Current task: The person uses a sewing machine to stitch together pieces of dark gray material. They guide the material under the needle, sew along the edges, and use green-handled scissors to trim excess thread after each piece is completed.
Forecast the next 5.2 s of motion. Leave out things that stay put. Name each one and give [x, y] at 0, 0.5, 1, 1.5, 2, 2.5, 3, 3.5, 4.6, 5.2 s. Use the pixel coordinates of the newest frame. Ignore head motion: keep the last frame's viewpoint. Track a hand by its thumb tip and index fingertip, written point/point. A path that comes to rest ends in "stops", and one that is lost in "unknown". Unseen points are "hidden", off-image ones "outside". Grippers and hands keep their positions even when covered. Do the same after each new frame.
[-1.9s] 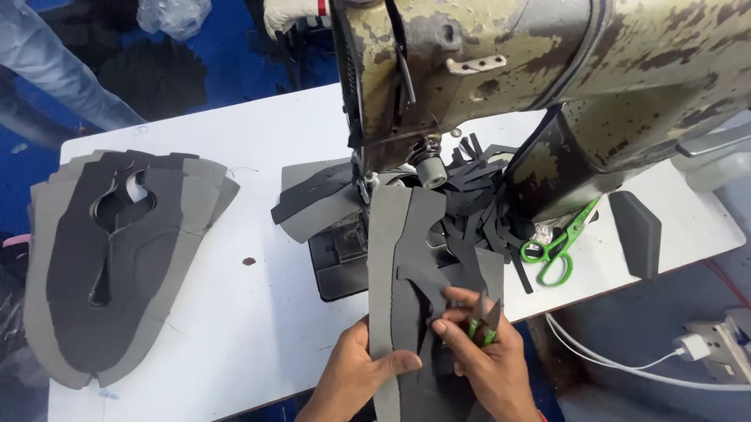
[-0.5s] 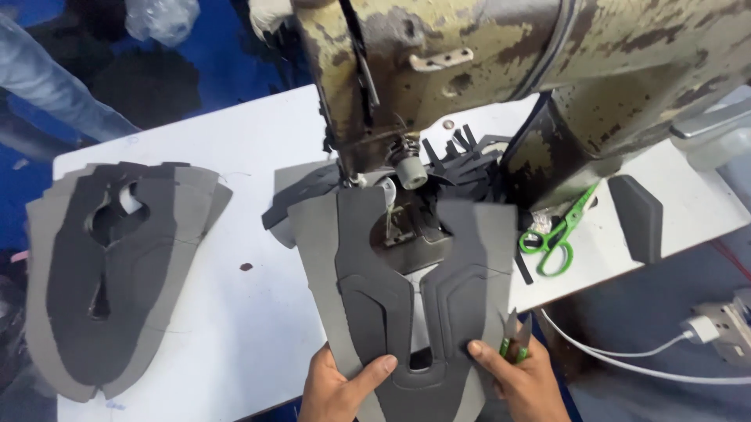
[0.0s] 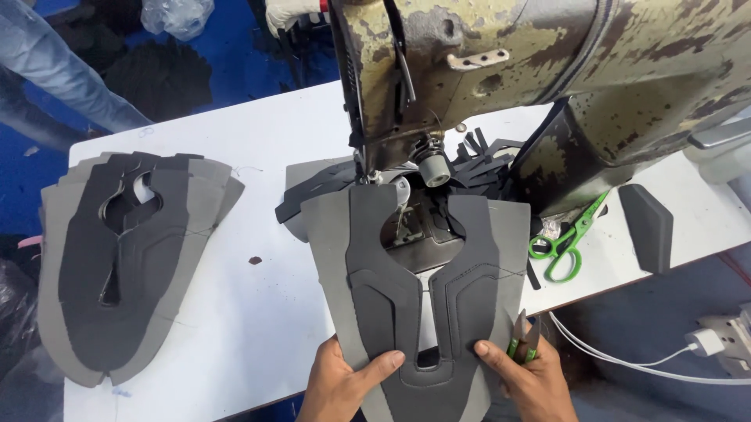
green-handled thread snips: [523, 339] [522, 337] [519, 339] [495, 316] [513, 306] [495, 325] [437, 284] [412, 262] [411, 227] [414, 210]
gray and black shoe upper: [420, 319] [419, 319] [419, 322] [424, 328] [441, 311] [429, 302] [370, 278] [344, 256] [340, 250] [341, 237]
angled black trim strip: [405, 299] [403, 300] [402, 308] [433, 322] [451, 305] [429, 302] [376, 297] [350, 268] [353, 240] [350, 225]
left hand: [395, 354]/[383, 324] [394, 357]/[379, 320] [393, 364]/[389, 324] [423, 386]/[417, 334] [424, 357]/[416, 310] [420, 303]/[407, 284] [386, 251]/[392, 254] [363, 222]/[368, 217] [349, 213]/[363, 184] [351, 194]/[358, 169]
right hand: [481, 344]/[489, 337] [480, 342]/[489, 339] [484, 339]/[488, 326] [447, 337]/[446, 281] [457, 311]/[466, 287] [442, 320]/[455, 304] [397, 286]/[400, 288] [368, 252]/[369, 252] [374, 227]/[387, 229] [376, 210]/[391, 197]

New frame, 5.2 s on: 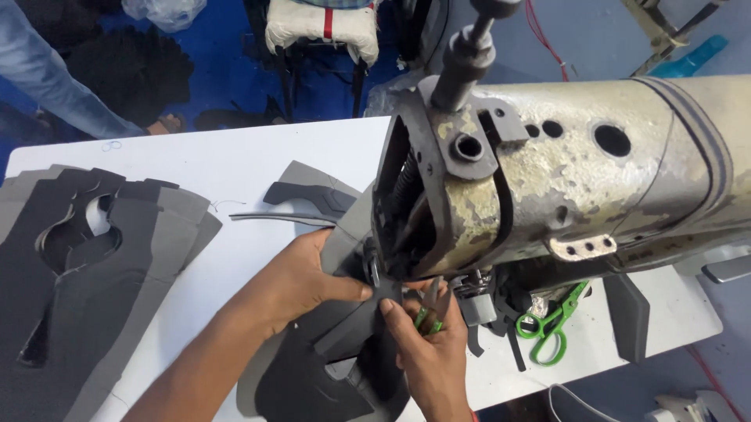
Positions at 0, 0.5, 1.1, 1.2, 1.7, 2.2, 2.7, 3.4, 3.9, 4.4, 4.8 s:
green-handled thread snips: [432, 311] [450, 309] [529, 386] [512, 381] [508, 392] [518, 383] [520, 349] [460, 390] [443, 393] [434, 405] [406, 396]
gray and black shoe upper: [346, 338] [381, 346] [413, 334] [413, 333] [407, 345] [409, 329] [401, 317] [392, 302] [397, 310] [403, 329] [333, 375]
gray and black shoe upper: [305, 202] [305, 202] [305, 202] [305, 202] [305, 202] [305, 202] [305, 202] [305, 202] [305, 202] [290, 215] [212, 256]
angled black trim strip: [358, 322] [369, 318] [384, 303] [384, 299] [383, 299] [386, 294] [365, 245] [357, 229] [356, 224] [345, 239] [333, 256]
left hand: [368, 294]/[373, 253] [366, 294]/[363, 257] [362, 308]/[354, 282] [374, 324]/[370, 305] [379, 341]/[346, 287] [381, 340]/[342, 280] [376, 305]/[341, 253] [369, 296]/[338, 247] [346, 282]/[333, 255] [321, 243]/[308, 251] [272, 301]/[246, 277]
right hand: [388, 305]/[405, 288] [413, 295]/[417, 295] [481, 373]/[504, 348] [471, 376]/[499, 327] [459, 391]/[489, 324] [469, 374]/[496, 323] [465, 343]/[489, 289] [433, 384]/[428, 377] [417, 388]/[411, 383] [415, 395]/[402, 397] [347, 355]/[342, 369]

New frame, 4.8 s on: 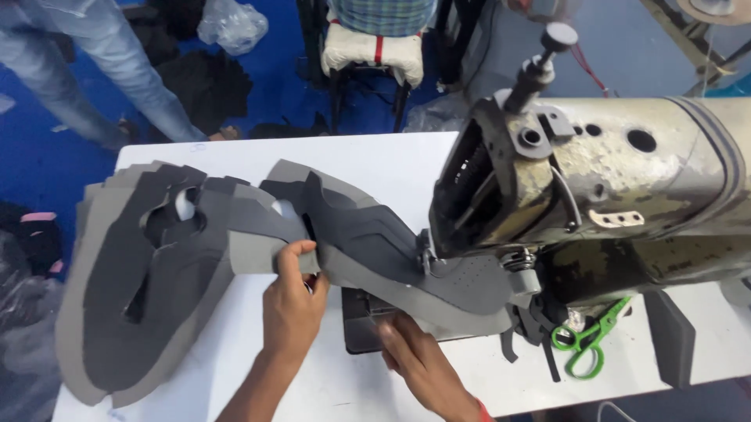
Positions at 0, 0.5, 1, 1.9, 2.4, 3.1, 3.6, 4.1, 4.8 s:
green-handled thread snips: [433, 379] [394, 352] [342, 316] [342, 366] [342, 398] [478, 298] [478, 287] [466, 299] [503, 310]
gray and black shoe upper: [405, 264] [396, 280] [396, 280] [396, 280] [396, 280] [439, 275] [434, 271] [442, 259] [432, 255]
gray and black shoe upper: [299, 217] [276, 224] [321, 215] [321, 244] [313, 225] [328, 173] stops
left hand: [327, 272]/[308, 250] [317, 285]/[301, 261] [300, 288]/[264, 247] [289, 327]/[269, 299] [289, 291]/[294, 264] [408, 261]/[407, 246] [404, 260]/[403, 246] [405, 249]/[409, 237] [421, 330]/[404, 285]
right hand: [386, 324]/[380, 339] [331, 284]/[328, 312] [344, 308]/[344, 326] [327, 292]/[355, 322] outside/[342, 404] [448, 300]/[450, 269] [448, 281]/[445, 265] [440, 292]/[447, 266] [468, 312]/[471, 283]

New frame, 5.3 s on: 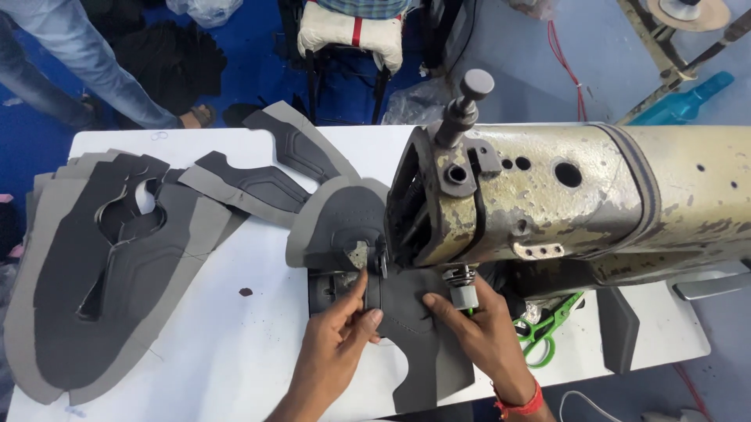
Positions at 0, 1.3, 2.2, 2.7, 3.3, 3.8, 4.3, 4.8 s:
green-handled thread snips: [471, 309] hidden [445, 287] hidden hidden hidden hidden hidden
gray and black shoe upper: [381, 281] [396, 301] [382, 297] [380, 292] [385, 285] [371, 294] [367, 296] [365, 300]
left hand: [379, 314]/[364, 273] [377, 288]/[367, 245] [377, 269]/[377, 256] [376, 274]/[388, 256] [376, 275]/[386, 248] [380, 316]/[353, 271] [369, 309]/[355, 253] [367, 296]/[360, 241]
right hand: [430, 300]/[436, 291] [426, 278]/[431, 273] [431, 282]/[424, 289] [429, 267]/[425, 263] [468, 248]/[449, 230] [423, 283]/[429, 285] [418, 301]/[412, 283] [415, 296]/[411, 285]

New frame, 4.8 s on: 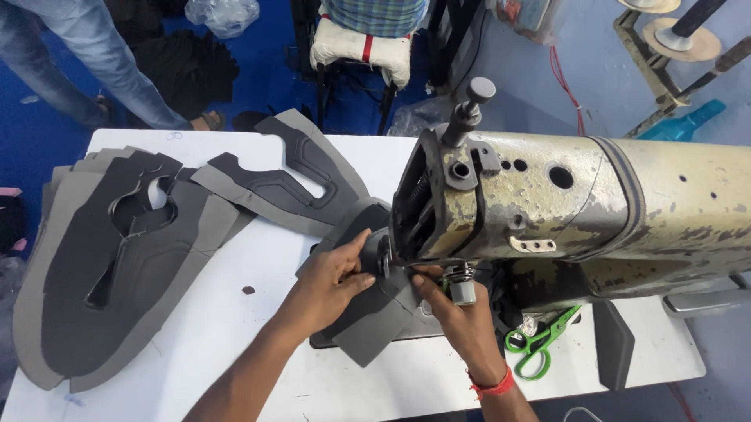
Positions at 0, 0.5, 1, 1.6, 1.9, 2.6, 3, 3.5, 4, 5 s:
green-handled thread snips: hidden [446, 294] [449, 298] [448, 364] [425, 400] hidden hidden [503, 320] [478, 351] [482, 362]
gray and black shoe upper: [370, 287] [376, 274] [375, 256] [366, 245] [372, 228] [342, 252] stops
angled black trim strip: hidden hidden hidden hidden hidden hidden hidden [456, 333] [431, 333] [445, 348]
left hand: [372, 280]/[366, 229] [369, 246]/[393, 227] [390, 226]/[395, 223] [389, 229]/[380, 212] [386, 225]/[366, 197] [301, 355]/[302, 350] [312, 345]/[309, 337] [394, 350]/[388, 322] [419, 370]/[424, 372] [109, 282]/[62, 272]
right hand: [418, 282]/[414, 272] [420, 285]/[418, 274] [422, 283]/[419, 268] [425, 361]/[420, 354] [410, 394]/[407, 389] [451, 266]/[451, 267] [456, 268]/[455, 271] [475, 317]/[470, 302] [446, 358]/[446, 336] [447, 360]/[448, 353]

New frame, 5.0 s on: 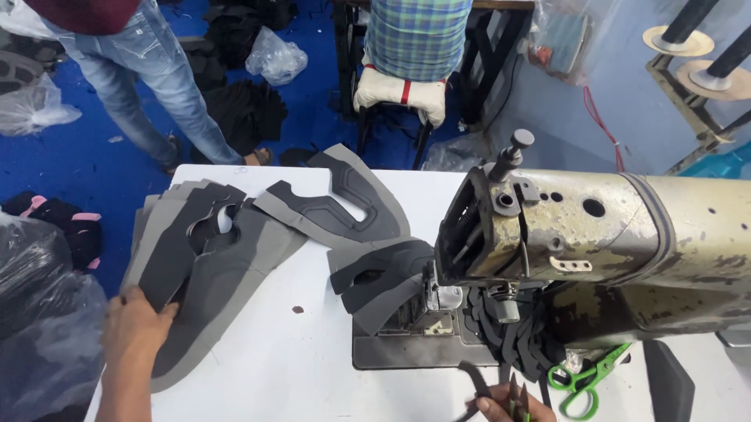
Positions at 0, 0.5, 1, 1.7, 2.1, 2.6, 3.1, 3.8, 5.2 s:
green-handled thread snips: [518, 401] [485, 409] [526, 417] outside [533, 398] [526, 400] [576, 406] outside outside
gray and black shoe upper: [188, 287] [167, 283] [287, 326] [483, 395] [483, 390] [483, 390] [483, 390] [507, 385] outside
angled black trim strip: [479, 384] [449, 388] [454, 391] [557, 395] [515, 367] [504, 364] [544, 379] [539, 394] [499, 408]
left hand: [172, 300]/[135, 289] [164, 289]/[124, 297] outside/[204, 421] [458, 389]/[438, 341] [459, 389]/[475, 395] outside/[500, 415] [306, 361]/[285, 331] [479, 377]/[473, 361] outside
right hand: [481, 397]/[482, 389] [458, 403]/[458, 391] [425, 389]/[422, 383] outside/[565, 406] [510, 395]/[500, 390] [505, 388]/[484, 387] [549, 393]/[542, 382] [559, 403]/[551, 397] outside/[543, 418]

